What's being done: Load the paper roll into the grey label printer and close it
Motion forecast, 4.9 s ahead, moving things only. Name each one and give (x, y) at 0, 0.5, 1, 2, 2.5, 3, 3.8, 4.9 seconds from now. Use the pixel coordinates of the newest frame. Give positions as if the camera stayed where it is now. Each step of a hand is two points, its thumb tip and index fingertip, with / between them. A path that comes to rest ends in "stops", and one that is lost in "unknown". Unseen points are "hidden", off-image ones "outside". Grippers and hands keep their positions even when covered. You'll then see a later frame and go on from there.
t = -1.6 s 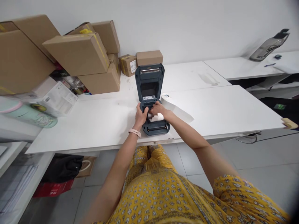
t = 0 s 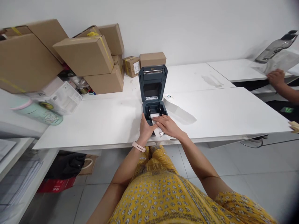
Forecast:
grey label printer: (153, 101) (153, 101) (153, 101) (153, 101) (154, 106) (155, 114) stops
left hand: (157, 125)/(144, 112) (151, 112)/(145, 102) (149, 112)/(145, 101) (158, 129)/(142, 120) (159, 133)/(146, 123) (152, 129)/(146, 122) (161, 134)/(163, 144) (144, 133)/(141, 128)
right hand: (156, 123)/(151, 121) (156, 124)/(151, 122) (157, 125)/(152, 123) (169, 117)/(164, 111) (166, 73)/(155, 76) (166, 130)/(160, 121) (168, 129)/(158, 124) (157, 119)/(156, 123)

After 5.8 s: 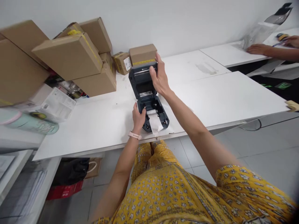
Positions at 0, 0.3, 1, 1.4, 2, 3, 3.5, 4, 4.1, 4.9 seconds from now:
small narrow paper roll: (151, 113) (151, 113) (151, 111) (189, 113) (169, 110) stops
large wide paper roll: (163, 93) (163, 93) (163, 93) (163, 93) (163, 93) (177, 89) (150, 107) (154, 109) (154, 110) (150, 108)
left hand: (144, 107)/(136, 100) (147, 112)/(139, 101) (144, 114)/(136, 100) (143, 114)/(137, 102) (143, 115)/(138, 103) (143, 115)/(138, 103) (143, 114)/(138, 103) (143, 114)/(138, 103) (143, 114)/(138, 103) (145, 114)/(139, 106)
right hand: (151, 67)/(154, 50) (151, 76)/(148, 69) (154, 113)/(146, 109) (186, 117)/(185, 110) (179, 107)/(178, 101) (171, 89)/(164, 88) (150, 114)/(144, 105) (146, 116)/(142, 105) (146, 116)/(143, 107) (149, 134)/(147, 123)

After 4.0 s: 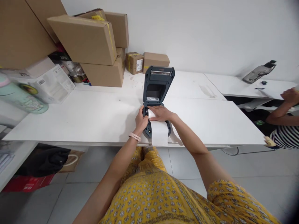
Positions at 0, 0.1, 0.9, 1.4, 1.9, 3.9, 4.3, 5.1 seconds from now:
grey label printer: (156, 101) (156, 101) (156, 101) (156, 102) (156, 115) stops
left hand: (146, 117)/(144, 105) (146, 117)/(144, 105) (149, 117)/(144, 108) (158, 132)/(146, 120) (157, 136)/(146, 122) (157, 147)/(156, 151) (165, 142)/(161, 152) (151, 132)/(142, 119)
right hand: (149, 119)/(147, 107) (150, 120)/(148, 110) (150, 138)/(150, 127) (177, 64)/(169, 62) (173, 128)/(166, 116) (160, 121)/(169, 108) (161, 121)/(168, 107) (160, 119)/(168, 105)

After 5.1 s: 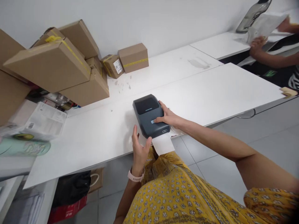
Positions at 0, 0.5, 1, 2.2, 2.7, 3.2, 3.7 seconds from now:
grey label printer: (150, 116) (151, 117) (148, 108) (144, 102) stops
large wide paper roll: (149, 114) (149, 114) (149, 114) (148, 113) (190, 94) (175, 101) (161, 99)
left hand: (149, 137)/(136, 125) (154, 134)/(138, 123) (130, 109)/(121, 99) (142, 121)/(134, 109) stops
right hand: (153, 121)/(158, 100) (156, 112)/(158, 101) (152, 62)/(145, 62) (152, 119)/(139, 109) (188, 101)/(185, 78) (173, 105)/(173, 93) (175, 96)/(171, 91)

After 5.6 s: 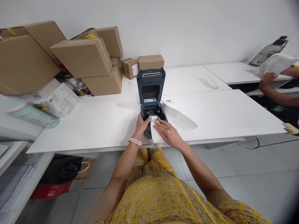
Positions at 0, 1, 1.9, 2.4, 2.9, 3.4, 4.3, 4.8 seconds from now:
grey label printer: (151, 103) (151, 103) (151, 103) (151, 103) (151, 103) (154, 113) (154, 117) (154, 117)
left hand: (151, 117)/(145, 111) (150, 121)/(147, 111) (148, 120)/(146, 110) (149, 120)/(146, 110) (157, 128)/(142, 116) (158, 134)/(138, 124) (158, 137)/(161, 147) (166, 137)/(165, 147)
right hand: (158, 130)/(152, 126) (160, 120)/(152, 118) (155, 136)/(151, 127) (156, 137)/(151, 130) (168, 95)/(163, 88) (167, 107)/(158, 99) (167, 129)/(157, 124) (167, 128)/(157, 124)

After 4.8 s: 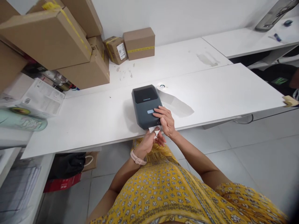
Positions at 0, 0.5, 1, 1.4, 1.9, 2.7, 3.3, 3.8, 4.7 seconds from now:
grey label printer: (147, 107) (146, 106) (147, 104) (143, 91) stops
small narrow paper roll: (147, 108) (147, 108) (147, 108) (147, 108) (147, 106) (197, 97) (170, 103) stops
large wide paper roll: (162, 89) (162, 89) (162, 89) (162, 89) (162, 89) (162, 89) (162, 89) (160, 89) (145, 102)
left hand: (161, 127)/(161, 138) (131, 130)/(132, 130) (130, 116)/(129, 104) (143, 107)/(133, 95) (140, 109)/(132, 96) (139, 110)/(132, 97) stops
right hand: (162, 118)/(150, 114) (148, 115)/(147, 115) (164, 109)/(164, 90) (143, 60)/(148, 37) (147, 105)/(144, 106) (195, 102)/(198, 96) (172, 103)/(172, 97) (160, 95)/(158, 88) (148, 109)/(141, 100)

